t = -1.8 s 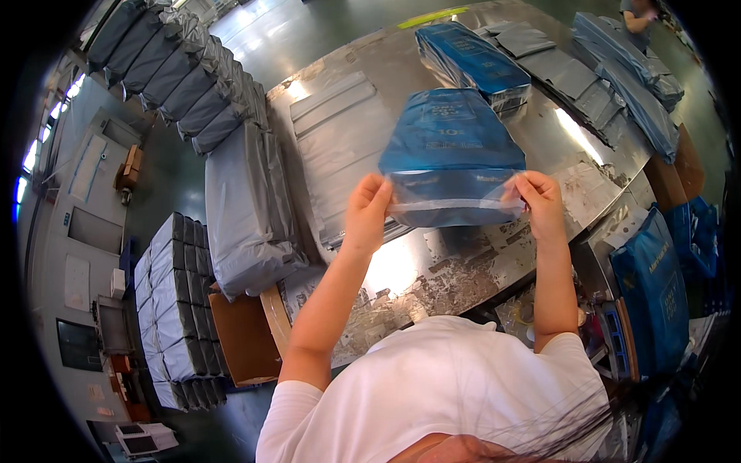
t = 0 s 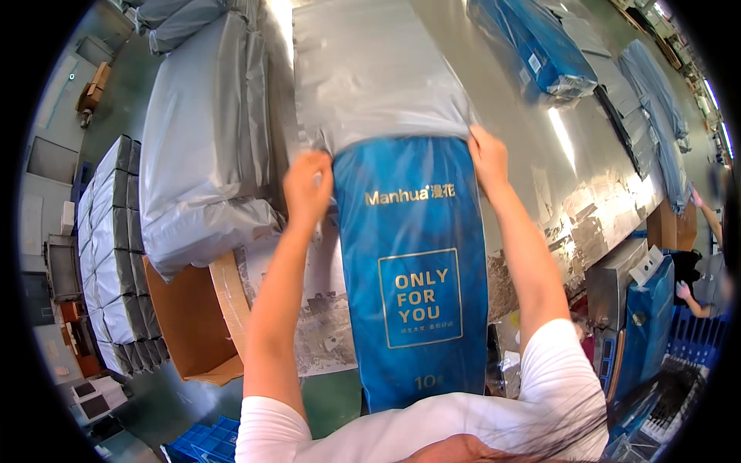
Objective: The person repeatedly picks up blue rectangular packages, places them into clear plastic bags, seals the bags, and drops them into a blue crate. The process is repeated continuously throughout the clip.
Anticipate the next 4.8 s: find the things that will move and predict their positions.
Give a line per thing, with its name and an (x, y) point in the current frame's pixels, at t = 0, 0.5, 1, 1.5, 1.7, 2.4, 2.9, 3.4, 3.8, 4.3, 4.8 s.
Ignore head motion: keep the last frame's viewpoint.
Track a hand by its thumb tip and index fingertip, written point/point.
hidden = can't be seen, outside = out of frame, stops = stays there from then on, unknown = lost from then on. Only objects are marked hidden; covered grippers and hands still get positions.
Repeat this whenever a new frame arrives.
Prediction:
gray plastic mailer bag: (382, 79) (406, 179) (400, 135) (408, 147) (411, 136) (418, 158) (409, 146) (397, 135) (412, 135) (145, 114) (164, 114)
left hand: (328, 170)/(327, 169) (366, 323)/(358, 319) (356, 293)/(344, 294) (357, 304)/(355, 310) (360, 298)/(361, 302) (340, 297)/(364, 287) (305, 270)/(308, 278) (336, 234)/(329, 228) (363, 231)/(336, 178) (108, 228)/(120, 208) (265, 299)/(265, 296)
right hand: (467, 145)/(467, 141) (485, 302)/(485, 296) (495, 270)/(499, 268) (415, 298)/(415, 281) (355, 301)/(357, 294) (522, 263)/(508, 252) (524, 230)/(522, 240) (477, 203)/(481, 196) (491, 226)/(475, 193) (165, 157)/(201, 103) (604, 238)/(608, 236)

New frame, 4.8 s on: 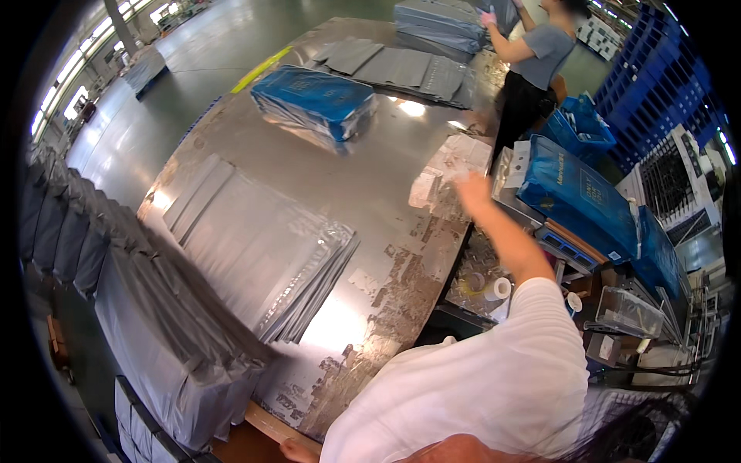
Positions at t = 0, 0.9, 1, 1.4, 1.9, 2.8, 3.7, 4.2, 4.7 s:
blue Manhua tissue package: (579, 199) (397, 178) (371, 175) (349, 188) (351, 189) (353, 194) (360, 199) (364, 178) (347, 193)
left hand: (291, 414)/(290, 413) (310, 249)/(313, 247) (330, 247)/(335, 248) (344, 240)/(349, 242) (389, 274)/(388, 277) (340, 265)/(334, 267) (355, 262)/(351, 269) (371, 231)/(365, 242) (376, 268)/(377, 269)
right hand: (458, 193)/(461, 188) (421, 108)/(423, 97) (440, 135)/(443, 132) (434, 200)/(437, 208) (432, 221)/(431, 225) (408, 217)/(410, 218) (412, 220)/(426, 224) (427, 180)/(424, 201) (477, 359)/(472, 362)

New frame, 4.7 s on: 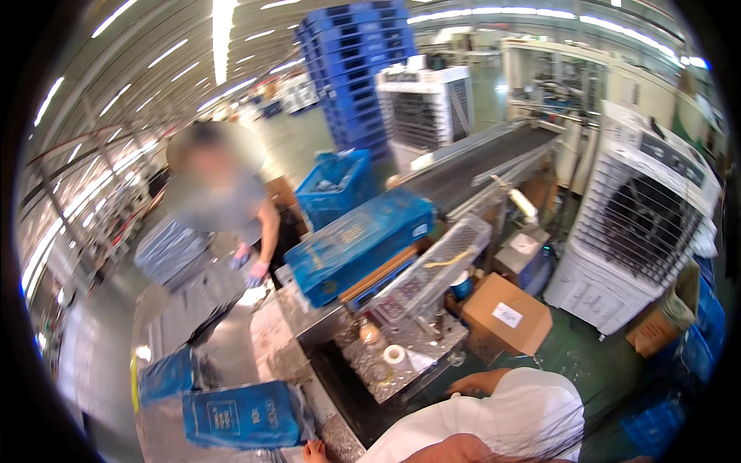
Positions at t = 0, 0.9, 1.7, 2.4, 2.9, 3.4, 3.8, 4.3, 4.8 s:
blue Manhua tissue package: (245, 417) (250, 408) (248, 412) (245, 418) (265, 448) outside hidden hidden hidden
left hand: (314, 438)/(316, 437) (317, 435)/(320, 433) (319, 429)/(316, 431) (295, 442)/(302, 443) outside outside outside unknown
right hand: (457, 395)/(462, 398) (476, 400)/(477, 396) (495, 409)/(489, 399) (428, 382)/(430, 382) (278, 402)/(287, 422) (293, 453)/outside unknown

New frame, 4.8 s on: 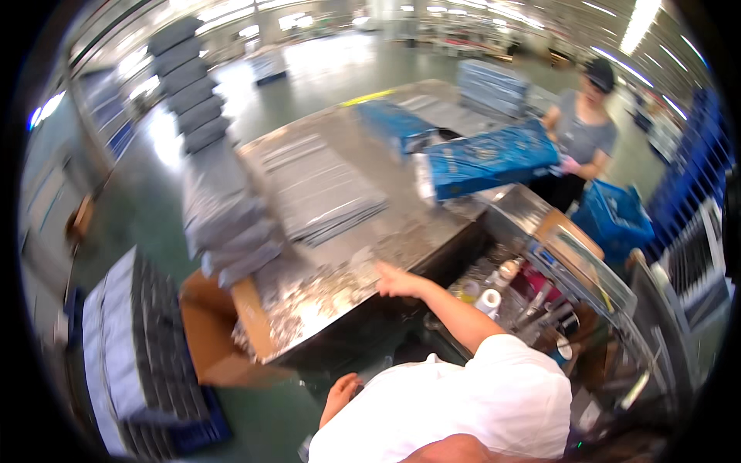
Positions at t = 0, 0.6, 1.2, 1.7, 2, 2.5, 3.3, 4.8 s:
blue Manhua tissue package: (486, 160) (486, 160) (492, 168) (484, 175) (481, 160) (442, 140) (422, 169) (422, 145)
left hand: (352, 384)/(354, 378) (400, 279)/(401, 281) unknown
right hand: (389, 280)/(383, 273) (501, 179)/(519, 199) (541, 149)/(550, 164) (527, 157)/(545, 174) (512, 153)/(538, 162) (452, 178)/(465, 158) (471, 174)/(473, 181) (463, 159)/(470, 163)

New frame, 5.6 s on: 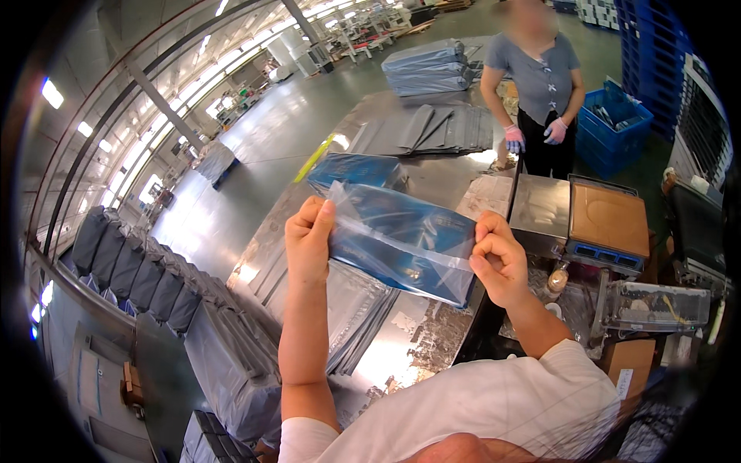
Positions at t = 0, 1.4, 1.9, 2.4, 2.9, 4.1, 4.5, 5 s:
blue Manhua tissue package: (401, 243) (462, 303) (382, 328) (420, 366) (420, 366) (420, 366) (420, 366) hidden
gray plastic mailer bag: (342, 307) (342, 307) (342, 307) (297, 299) (300, 296) (312, 299) (327, 311) (351, 328)
left hand: (330, 204)/(332, 229) (408, 323)/(423, 313) (369, 388)/(359, 374) (324, 359)/(323, 354) (322, 353)/(323, 352) (329, 361)/(332, 361) (353, 380)/(357, 381) (391, 408)/(391, 409)
right hand: (470, 262)/(480, 264) (485, 269)/(476, 273) (392, 319)/(386, 298) (429, 338)/(417, 337) (357, 296)/(358, 292) (380, 295)/(380, 295) (403, 317)/(405, 315) (443, 330)/(445, 327)

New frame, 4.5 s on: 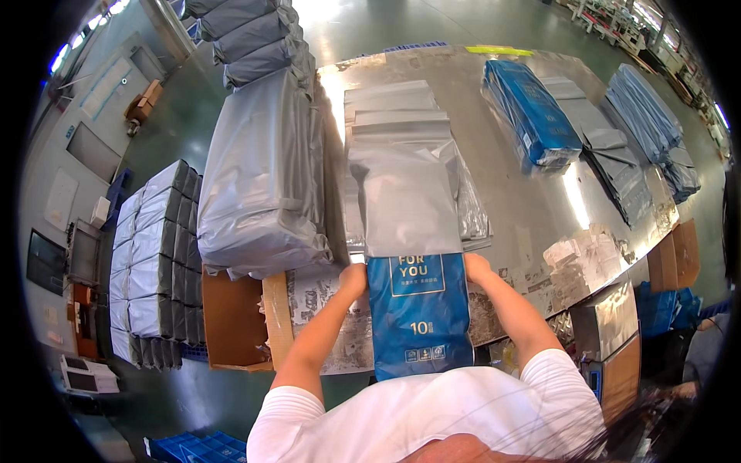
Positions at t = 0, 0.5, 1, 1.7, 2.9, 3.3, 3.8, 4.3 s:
gray plastic mailer bag: (408, 191) (414, 229) (415, 205) (411, 214) (413, 215) (415, 213) (414, 224) (412, 217)
left hand: (364, 272)/(365, 274) (370, 328)/(368, 327) (379, 323)/(375, 330) (377, 324)/(382, 327) (344, 315)/(351, 296) (365, 303)/(367, 299) (374, 305)/(375, 316) (376, 271)/(380, 269)
right hand: (461, 266)/(462, 264) (478, 312)/(479, 310) (463, 326)/(470, 325) (415, 314)/(411, 312) (518, 298)/(504, 287) (493, 279)/(492, 276) (478, 284)/(481, 298) (474, 248)/(457, 252)

